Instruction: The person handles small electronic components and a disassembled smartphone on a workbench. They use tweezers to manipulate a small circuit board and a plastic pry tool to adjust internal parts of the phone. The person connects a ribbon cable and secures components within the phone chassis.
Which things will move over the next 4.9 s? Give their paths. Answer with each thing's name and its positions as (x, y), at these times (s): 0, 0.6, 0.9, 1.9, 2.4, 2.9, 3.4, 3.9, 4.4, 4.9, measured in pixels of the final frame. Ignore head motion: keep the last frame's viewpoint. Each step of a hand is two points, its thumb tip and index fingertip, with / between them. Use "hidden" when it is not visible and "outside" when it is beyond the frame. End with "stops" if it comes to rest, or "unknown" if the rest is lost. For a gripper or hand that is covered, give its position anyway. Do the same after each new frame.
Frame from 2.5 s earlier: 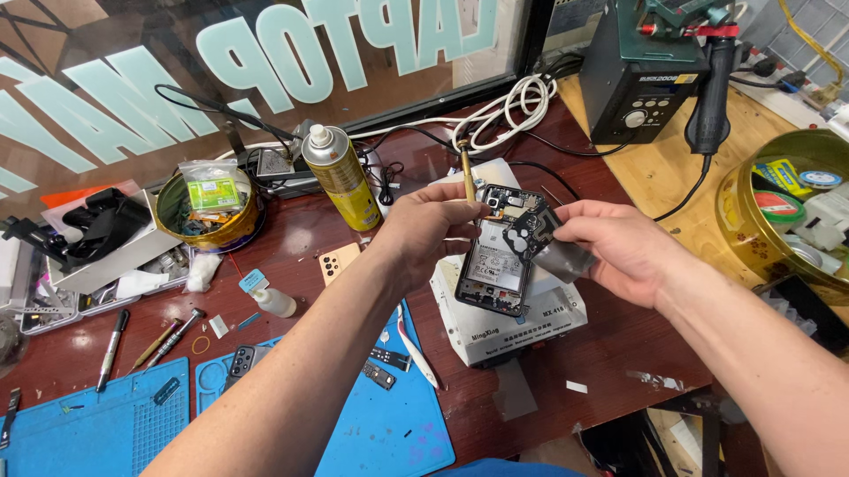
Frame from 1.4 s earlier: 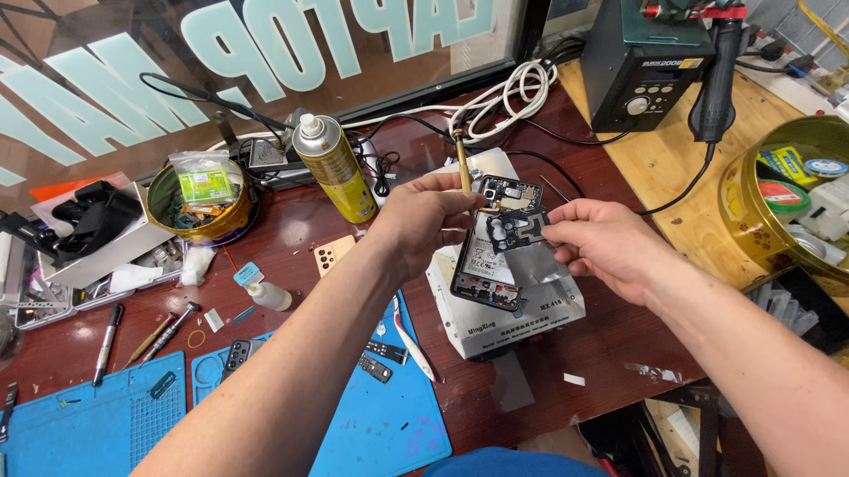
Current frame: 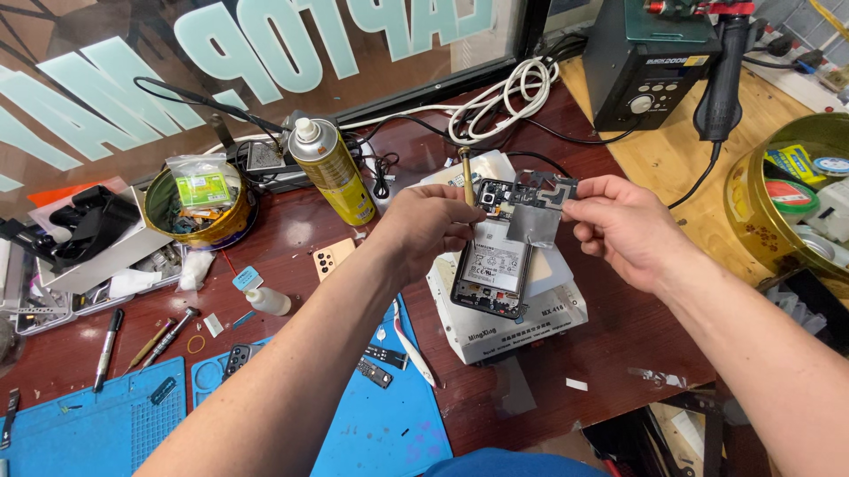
black motherboard cover with foil flap: (539, 207) (535, 207) (512, 210) (513, 213) (512, 213) (514, 212) (512, 212) (507, 212) (509, 212) (521, 211)
right hand: (569, 205)/(572, 194) (565, 209)/(564, 181) (543, 210)/(541, 180) (543, 200)/(539, 183) (545, 201)/(539, 186) (547, 199)/(541, 183) (547, 199)/(540, 183) (537, 203)/(534, 187) (539, 199)/(535, 183) (553, 191)/(550, 179)

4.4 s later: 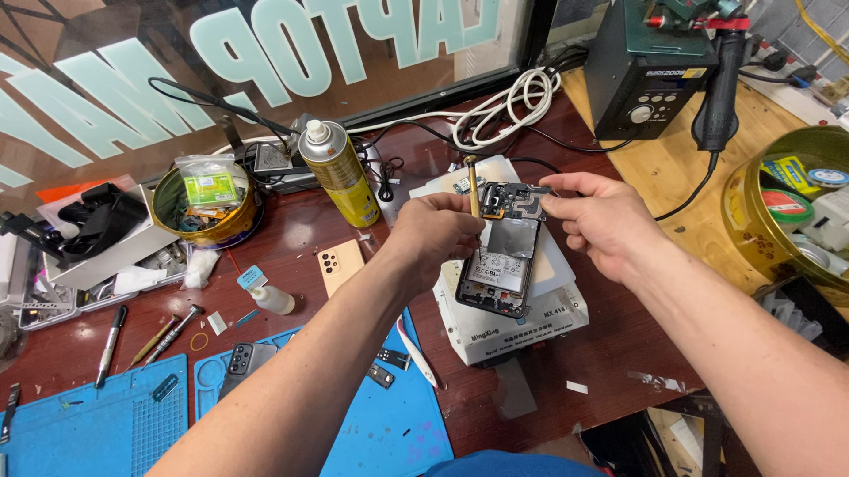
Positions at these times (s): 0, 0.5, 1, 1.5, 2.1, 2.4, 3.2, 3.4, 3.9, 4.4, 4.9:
black motherboard cover with foil flap: (513, 215) (525, 214) (512, 209) (510, 213) (512, 213) (519, 210) (532, 210) (528, 211) (531, 212) (609, 210) (588, 288)
gold precision screwdriver: (474, 192) (484, 192) (474, 191) (478, 185) (477, 186) (475, 186) (477, 188) (477, 189) (477, 189) (471, 185) (471, 156)
left hand: (481, 224)/(482, 218) (489, 229)/(490, 218) (483, 222)/(485, 215) (488, 218)/(488, 211) (488, 217)/(487, 209) (486, 217)/(486, 210) (486, 220)/(487, 211) (486, 220)/(487, 211) (487, 222)/(488, 211) (483, 216)/(482, 209) (483, 186)/(482, 171)
right hand: (544, 202)/(539, 187) (557, 194)/(554, 183) (541, 196)/(539, 182) (535, 204)/(540, 189) (538, 204)/(539, 192) (551, 201)/(551, 190) (564, 198)/(562, 189) (560, 199)/(558, 189) (561, 199)/(559, 189) (635, 193)/(633, 185) (602, 265)/(605, 253)

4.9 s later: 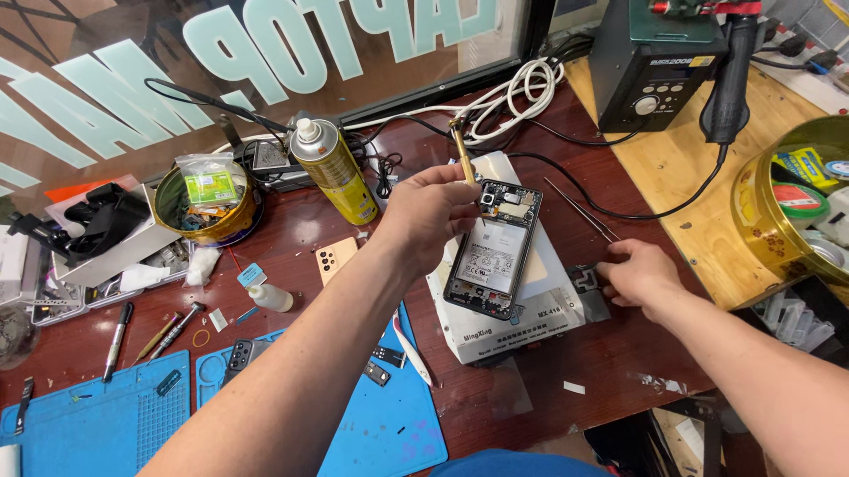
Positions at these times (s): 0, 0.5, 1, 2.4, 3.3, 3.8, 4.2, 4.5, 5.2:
gold precision screwdriver: (464, 159) (511, 146) (537, 150) (515, 173) hidden hidden hidden hidden hidden
left hand: (477, 189)/(476, 174) (508, 181)/(510, 158) (487, 252)/(486, 219) (500, 260)/(493, 221) (486, 263)/(465, 227) (493, 270)/(450, 236) stops
right hand: (603, 267)/(607, 254) (513, 138)/(514, 125) (537, 145)/(551, 111) (514, 174)/(509, 138) (491, 182)/(484, 166) (504, 178)/(491, 155) (495, 184)/(489, 156) stops

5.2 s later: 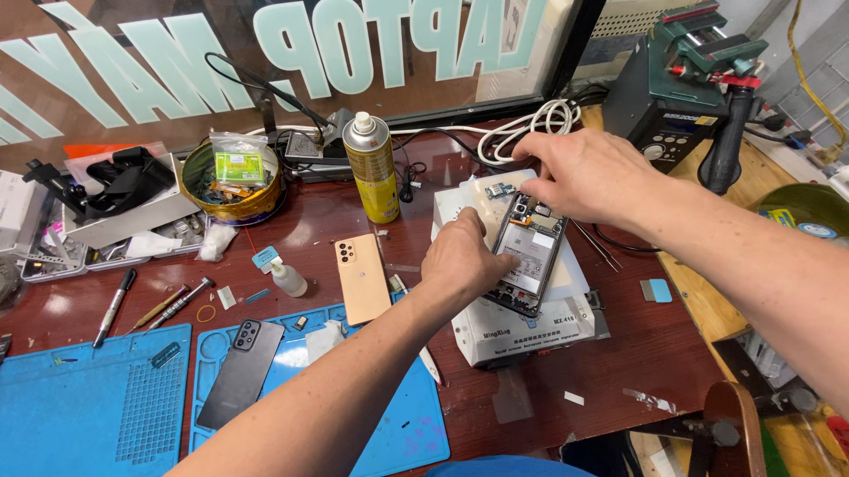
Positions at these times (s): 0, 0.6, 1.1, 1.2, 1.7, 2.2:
gold precision screwdriver: hidden (545, 177) (568, 184) (572, 185) (594, 192) (608, 199)
left hand: (517, 266)/(478, 233) (515, 266)/(478, 234) (514, 266)/(478, 234) (516, 268)/(477, 234) (491, 190)/(483, 180) (484, 188)/(484, 184)
right hand: (531, 188)/(523, 156) (528, 183)/(513, 149) (530, 186)/(508, 154) (532, 181)/(514, 148) (609, 184)/(611, 174) (631, 192)/(638, 175)

